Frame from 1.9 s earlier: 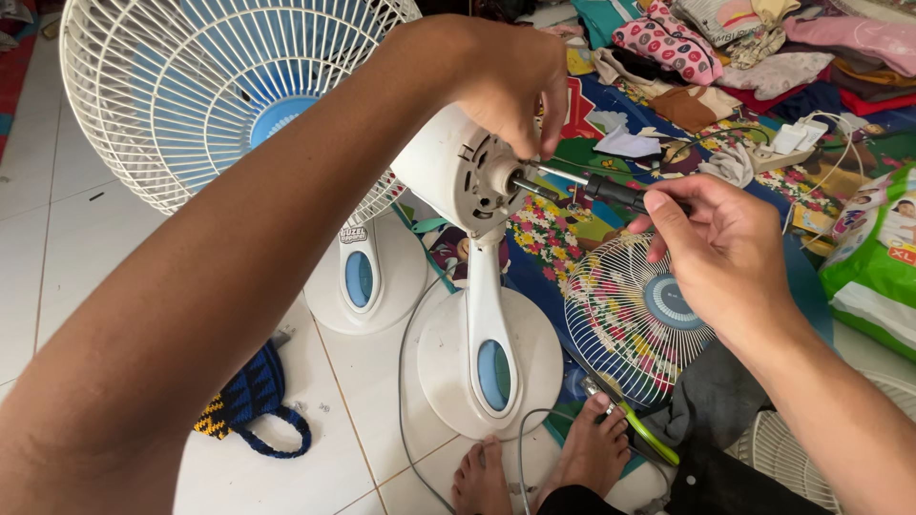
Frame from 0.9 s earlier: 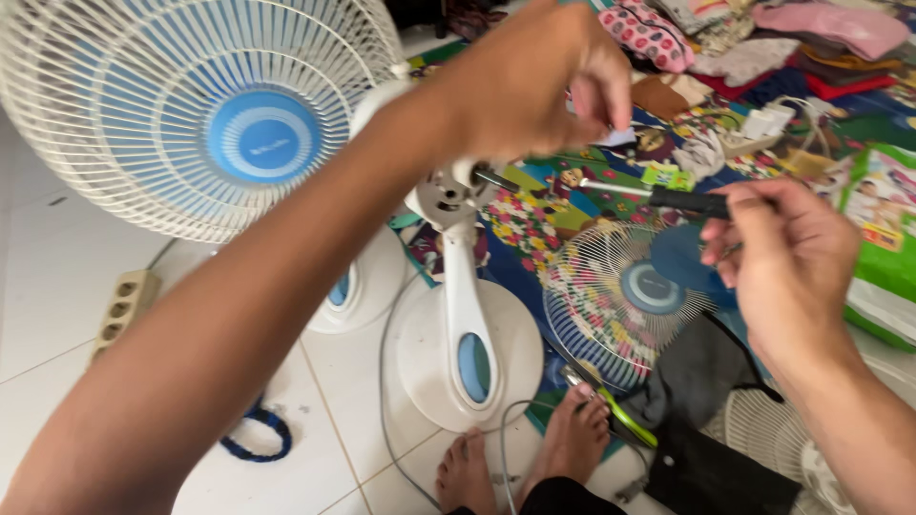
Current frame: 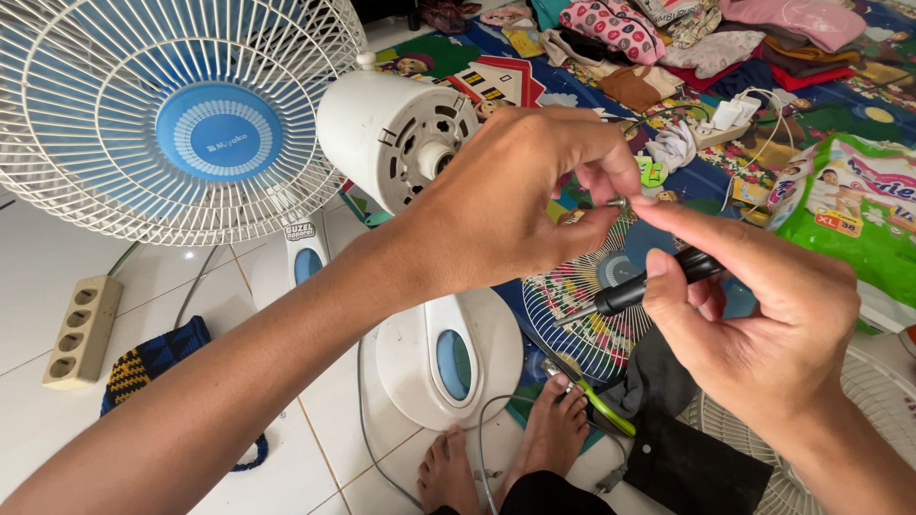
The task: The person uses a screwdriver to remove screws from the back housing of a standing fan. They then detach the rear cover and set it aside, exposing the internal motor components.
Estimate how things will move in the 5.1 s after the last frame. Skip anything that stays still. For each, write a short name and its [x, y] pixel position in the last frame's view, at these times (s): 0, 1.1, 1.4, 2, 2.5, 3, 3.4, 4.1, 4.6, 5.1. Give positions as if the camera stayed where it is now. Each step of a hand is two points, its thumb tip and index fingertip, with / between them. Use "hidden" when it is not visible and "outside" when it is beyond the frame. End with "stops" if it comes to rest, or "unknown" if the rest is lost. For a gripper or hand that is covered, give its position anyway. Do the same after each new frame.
black-handled screwdriver: [630, 293] [583, 328] [570, 336] [558, 313] [529, 268] [502, 242] [486, 235] [482, 230] [461, 230] [477, 237]
left hand: [605, 222]/[617, 190] [533, 337]/[535, 336] [523, 354]/[524, 355] [512, 347]/[521, 323] [443, 251]/[446, 230] [415, 220]/[312, 112] [419, 212]/[316, 106] [452, 217]/[314, 102] [442, 217]/[315, 104] [441, 199]/[322, 83]
right hand: [651, 254]/[651, 199] [581, 324]/[584, 318] [568, 334]/[572, 330] [577, 290]/[572, 291] [530, 287]/[533, 266] [489, 244]/[511, 248] [477, 238]/[499, 245] [457, 230]/[508, 249] [462, 253]/[498, 257] [462, 241]/[498, 257]

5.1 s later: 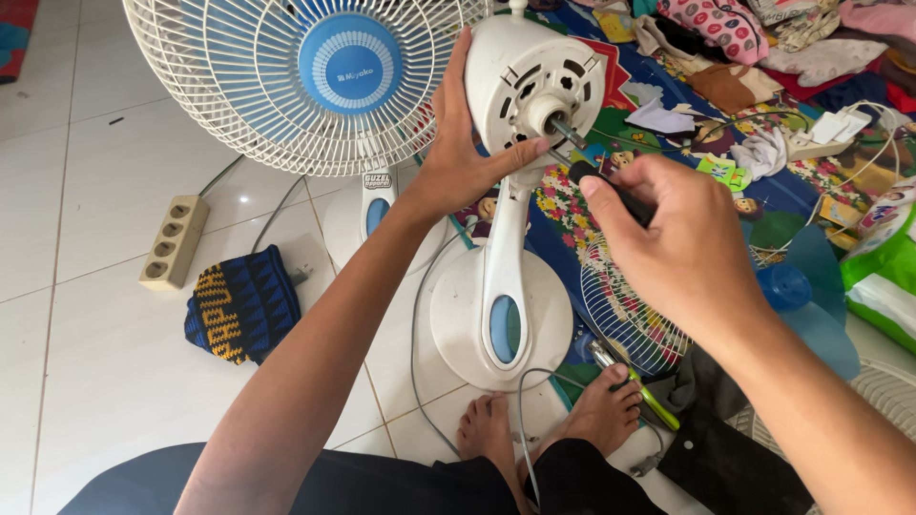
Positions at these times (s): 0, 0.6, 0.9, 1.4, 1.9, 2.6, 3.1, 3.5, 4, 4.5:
left hand: [549, 156]/[461, 33] [546, 182]/[459, 37] [548, 171]/[460, 37] stops
right hand: [588, 183]/[612, 207] [579, 201]/[616, 189] [577, 188]/[623, 222] [589, 202]/[630, 184] [595, 184]/[644, 195] [589, 207]/[639, 194] [600, 200]/[644, 195] [588, 214]/[639, 194] [599, 201]/[639, 182] [583, 195]/[628, 162]

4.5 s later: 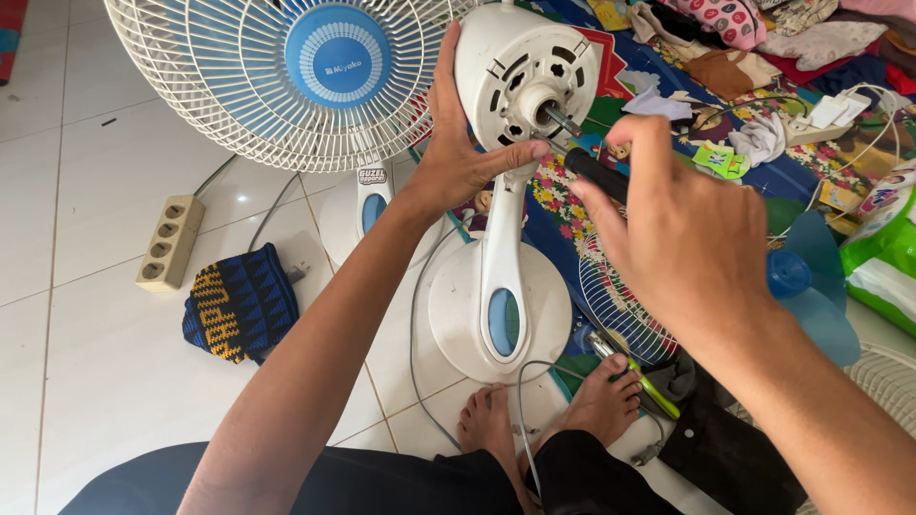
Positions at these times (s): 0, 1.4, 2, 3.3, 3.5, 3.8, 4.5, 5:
black-handled screwdriver: [591, 170] [600, 172] hidden hidden hidden hidden [94, 347] [274, 222]
left hand: [546, 160]/[451, 28] [548, 167]/[450, 30] [550, 157]/[455, 25] outside outside outside [90, 337]/[101, 321] [257, 241]/[254, 191]
right hand: [580, 183]/[627, 148] [604, 192]/[643, 174] [577, 224]/[598, 201] [153, 392]/[172, 364] [161, 389]/[185, 364] [160, 389]/[186, 369] [79, 379]/[92, 322] [282, 238]/[289, 217]

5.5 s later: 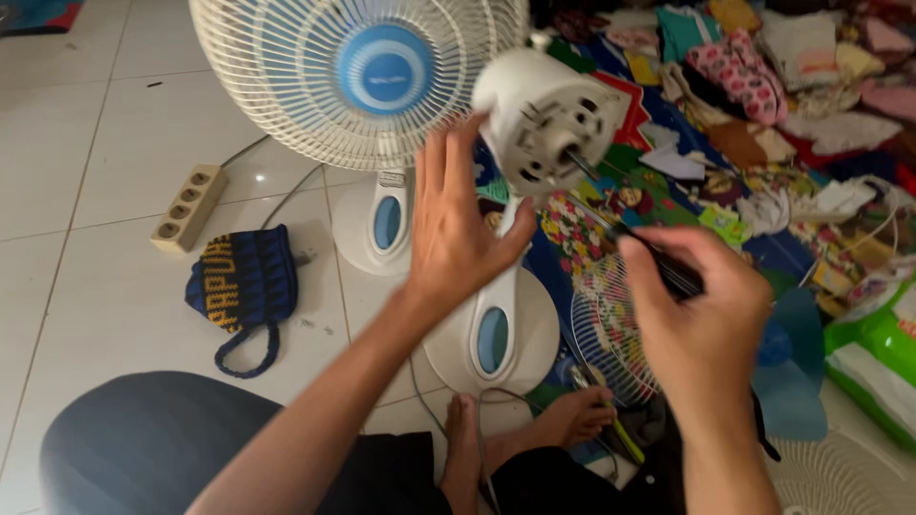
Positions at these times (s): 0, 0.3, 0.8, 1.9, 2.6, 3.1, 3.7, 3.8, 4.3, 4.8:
black-handled screwdriver: [641, 246] [638, 240] [619, 239] [605, 224] [608, 226] [613, 234] [615, 232] stops
left hand: [527, 197]/[484, 103] [573, 205]/[564, 70] [570, 198]/[570, 82] [567, 205]/[568, 83] [561, 203]/[567, 84] [560, 200]/[574, 134] [560, 195]/[559, 190] stops
right hand: [629, 244]/[639, 235] [619, 232]/[633, 231] [606, 234]/[622, 233] [611, 227]/[637, 263] [620, 226]/[637, 252] [611, 247]/[639, 239] [611, 250]/[631, 220] [609, 248]/[636, 220] [620, 241]/[647, 232] [614, 248]/[650, 242]

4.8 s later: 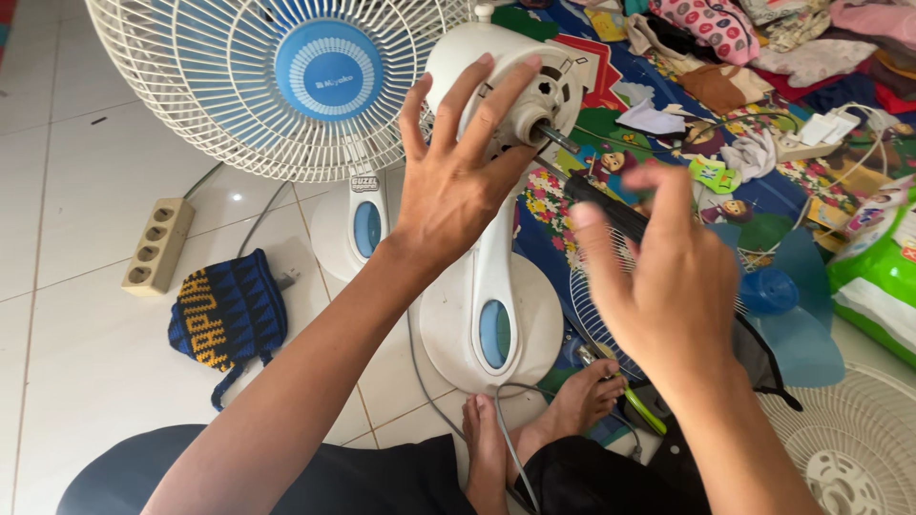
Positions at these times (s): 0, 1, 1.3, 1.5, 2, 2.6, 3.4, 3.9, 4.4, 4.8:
black-handled screwdriver: [593, 199] [387, 372] [387, 372] [387, 372] [399, 334] [625, 194] [613, 194] [595, 211] [598, 197] [570, 181]
left hand: [526, 162]/[523, 160] [531, 177]/[522, 172] [531, 177]/[544, 157] [527, 162]/[539, 149] [528, 166]/[521, 166] stops
right hand: [590, 213]/[628, 200] [581, 217]/[590, 208] [478, 287]/[489, 289] [425, 350]/[434, 344] [421, 349]/[432, 338] [628, 191]/[665, 189] [604, 189]/[636, 195] [595, 197]/[607, 216] [602, 191]/[621, 211] [589, 192]/[603, 221]

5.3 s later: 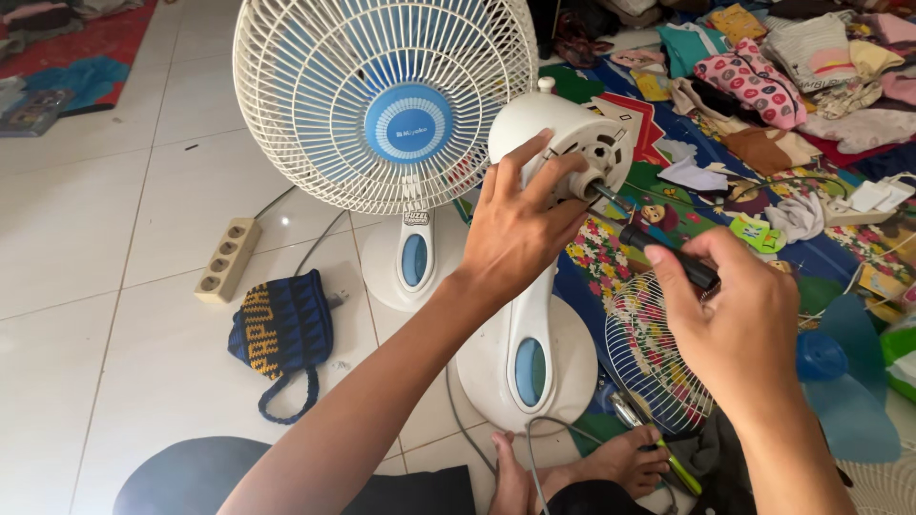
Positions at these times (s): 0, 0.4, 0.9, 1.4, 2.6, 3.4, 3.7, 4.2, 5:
black-handled screwdriver: [655, 249] [671, 254] [704, 255] [783, 260] outside [854, 286] [857, 289] [862, 292] [711, 225]
left hand: [584, 220]/[579, 212] [576, 224]/[581, 216] [579, 218]/[579, 210] [583, 218]/[589, 210] [589, 220]/[595, 215] [590, 222]/[586, 217] [581, 224]/[603, 207] [581, 220]/[590, 207] [569, 217]/[580, 201]
right hand: [657, 252]/[685, 266] [647, 258]/[691, 244] [650, 268]/[700, 248] [658, 266]/[689, 269] [694, 278]/[738, 264] [693, 272]/[729, 258] [679, 279]/[713, 259] [672, 275]/[705, 257] [592, 209]/[600, 212]

